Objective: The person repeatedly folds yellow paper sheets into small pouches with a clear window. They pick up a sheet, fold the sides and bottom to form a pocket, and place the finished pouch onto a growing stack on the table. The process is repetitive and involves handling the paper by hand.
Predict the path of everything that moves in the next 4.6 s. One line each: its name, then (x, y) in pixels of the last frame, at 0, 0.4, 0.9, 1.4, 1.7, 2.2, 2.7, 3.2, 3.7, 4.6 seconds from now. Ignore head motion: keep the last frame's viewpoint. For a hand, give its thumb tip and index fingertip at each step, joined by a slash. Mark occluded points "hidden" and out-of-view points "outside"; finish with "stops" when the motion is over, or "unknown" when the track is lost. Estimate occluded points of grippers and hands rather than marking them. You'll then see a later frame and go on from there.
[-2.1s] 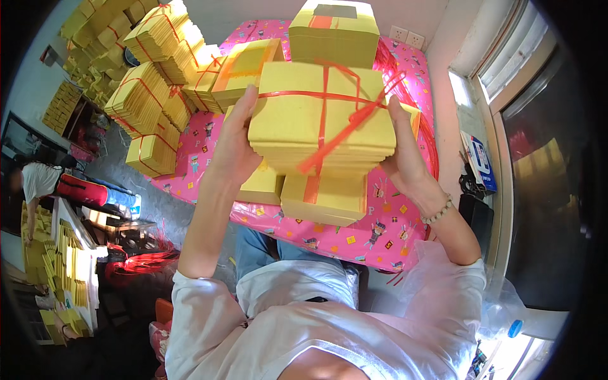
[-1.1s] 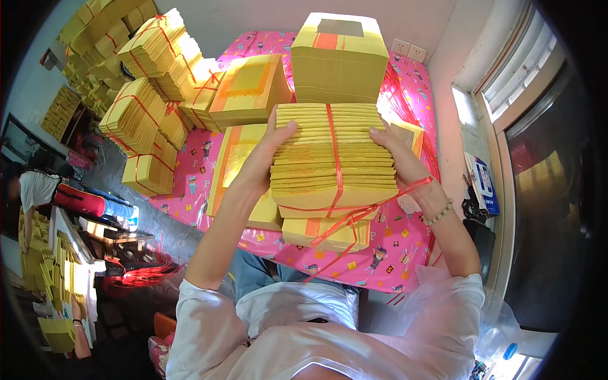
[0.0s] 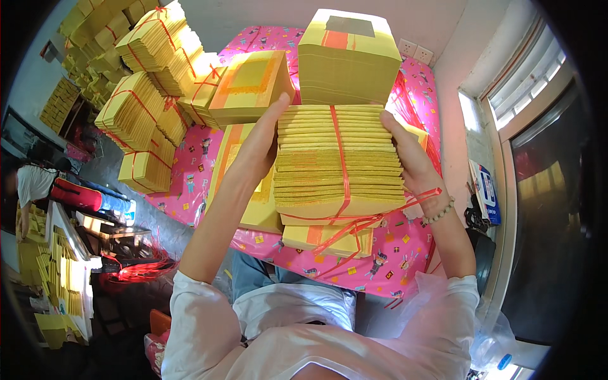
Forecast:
yellow paper bundle tied with red ribbon: (339, 163) (341, 163) (335, 161) (338, 161) (345, 160) (339, 164) (326, 169) (343, 165) (345, 161) (332, 164)
left hand: (290, 100)/(301, 111) (292, 98)/(305, 107) (286, 100)/(295, 100) (276, 117)/(291, 117) (286, 120)/(302, 123) (284, 164)/(273, 105) (290, 179)/(285, 132) (313, 194)/(269, 110) (313, 189)/(274, 133) (265, 163)/(259, 121)
right hand: (384, 113)/(366, 107) (380, 112)/(365, 108) (384, 103)/(362, 102) (381, 120)/(361, 122) (392, 126)/(371, 128) (398, 160)/(389, 109) (369, 200)/(376, 118) (389, 180)/(381, 141) (387, 171)/(377, 138) (381, 205)/(380, 133)

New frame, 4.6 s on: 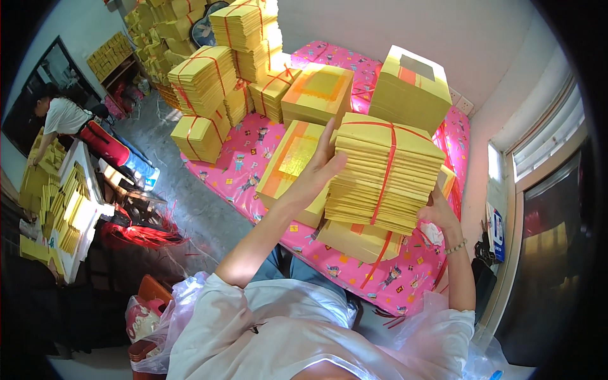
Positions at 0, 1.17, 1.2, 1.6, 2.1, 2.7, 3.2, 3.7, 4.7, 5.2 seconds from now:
yellow paper bundle tied with red ribbon: (384, 173) (280, 67) (282, 65) (270, 60) (245, 121) (246, 115) stops
left hand: (344, 152)/(335, 122) (239, 69)/(265, 63) (241, 64)/(268, 60) (243, 60)/(268, 60) (216, 121)/(243, 129) (228, 115)/(244, 121) (229, 126)/(230, 126) (346, 242)/(356, 228) (346, 233)/(357, 222) (355, 238)/(358, 221)
right hand: (416, 214)/(423, 160) (352, 110)/(353, 107) (354, 116)/(355, 111) (359, 153)/(355, 145) (358, 158)/(352, 153) (380, 164)/(374, 154) (399, 231)/(403, 219) (393, 254)/(400, 240) (399, 239)/(401, 239) (402, 234)/(402, 234)

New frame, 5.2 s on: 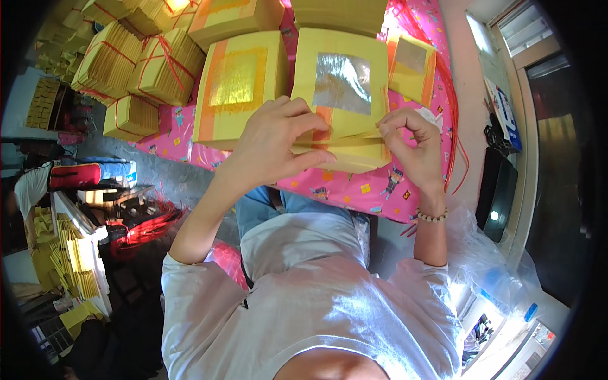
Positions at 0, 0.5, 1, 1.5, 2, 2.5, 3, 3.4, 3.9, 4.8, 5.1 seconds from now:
yellow paper sheet with silver foil square: (340, 85) (349, 51) (347, 103) (347, 105) (355, 78) (353, 42) (355, 57) (354, 54) (354, 59) (361, 61) (358, 65)
left hand: (323, 153)/(320, 129) (311, 96)/(311, 80) (317, 154)/(330, 144) (330, 161)/(335, 145) (330, 91)/(328, 70) (328, 56)/(318, 48) (340, 70)/(332, 44) (346, 47)/(343, 27) (342, 37)/(342, 34) (343, 49)/(342, 31) (337, 53)/(332, 32)
right hand: (386, 131)/(386, 131) (380, 106)/(400, 66) (368, 106)/(365, 86) (367, 107)/(365, 88) (374, 103)/(370, 85) (391, 82)/(384, 41) (371, 76)/(380, 41) (376, 47)/(367, 36) (377, 46)/(365, 42) (376, 70)/(380, 41) (394, 56)/(391, 49)

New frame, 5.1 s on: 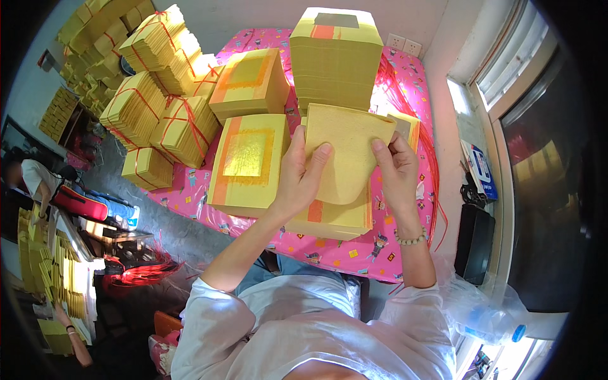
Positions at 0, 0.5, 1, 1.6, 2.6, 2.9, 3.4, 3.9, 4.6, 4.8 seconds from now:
yellow paper sheet with silver foil square: (345, 152) (349, 169) (354, 176) (367, 177) (393, 188) (421, 185) (391, 219) (385, 227) stops
yellow paper sheet with silver foil square: (333, 214) (333, 214) (333, 214) (333, 214) (333, 214) (333, 214) (333, 214) (333, 214) (332, 170) (333, 169)
left hand: (329, 144)/(326, 125) (327, 150)/(329, 131) (334, 152)/(339, 136) (353, 148)/(355, 139) (380, 159)/(379, 149) (354, 165)/(354, 158) (316, 229)/(323, 209) (315, 226)/(322, 206) (310, 227)/(315, 208) (315, 225)/(319, 202)
right hand: (372, 144)/(371, 137) (376, 138)/(376, 147) (369, 168)/(362, 164) (378, 185)/(367, 181) (407, 186)/(397, 178) (435, 197)/(433, 186) (397, 233)/(389, 229) (380, 237)/(384, 225) (358, 218)/(363, 214) (358, 210)/(363, 208)

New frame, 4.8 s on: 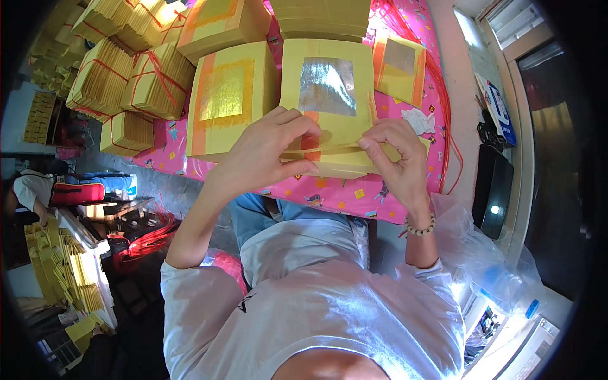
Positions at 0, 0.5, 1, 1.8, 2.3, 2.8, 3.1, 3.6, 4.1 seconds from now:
yellow paper sheet with silver foil square: (328, 93) (332, 65) (336, 104) (340, 109) (345, 101) (339, 64) (339, 77) (345, 79) (347, 83)
left hand: (311, 165)/(314, 137) (306, 117)/(315, 100) (310, 165)/(330, 154) (324, 159)/(331, 148) (318, 121)/(322, 106) (313, 79)/(306, 67) (317, 87)/(305, 60) (328, 79)/(324, 59) (330, 81)/(321, 55)
right hand: (364, 145)/(370, 141) (370, 114)/(395, 73) (358, 113)/(361, 81) (358, 118)/(358, 107) (359, 120)/(354, 93) (374, 113)/(374, 68) (358, 106)/(370, 67) (363, 98)/(369, 63) (363, 97)/(364, 64)

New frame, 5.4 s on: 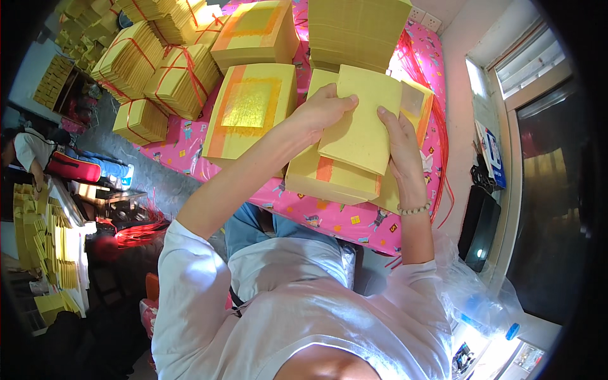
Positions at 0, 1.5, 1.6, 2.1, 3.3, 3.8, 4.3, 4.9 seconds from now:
yellow paper sheet with silver foil square: (361, 120) (361, 141) (363, 142) (362, 143) (372, 120) (379, 118) (394, 155) (425, 173)
left hand: (357, 96)/(358, 96) (349, 125)/(348, 101) (350, 124)/(350, 101) (350, 121)/(350, 98) (366, 95)/(369, 88) (374, 97)/(373, 84) (396, 136)/(391, 125) (380, 124)/(377, 113)
right hand: (382, 108)/(371, 102) (393, 128)/(393, 116) (388, 131)/(389, 116) (401, 121)/(403, 138) (388, 146)/(381, 145) (386, 165)/(380, 167) (431, 159)/(424, 156) (443, 196)/(449, 191)

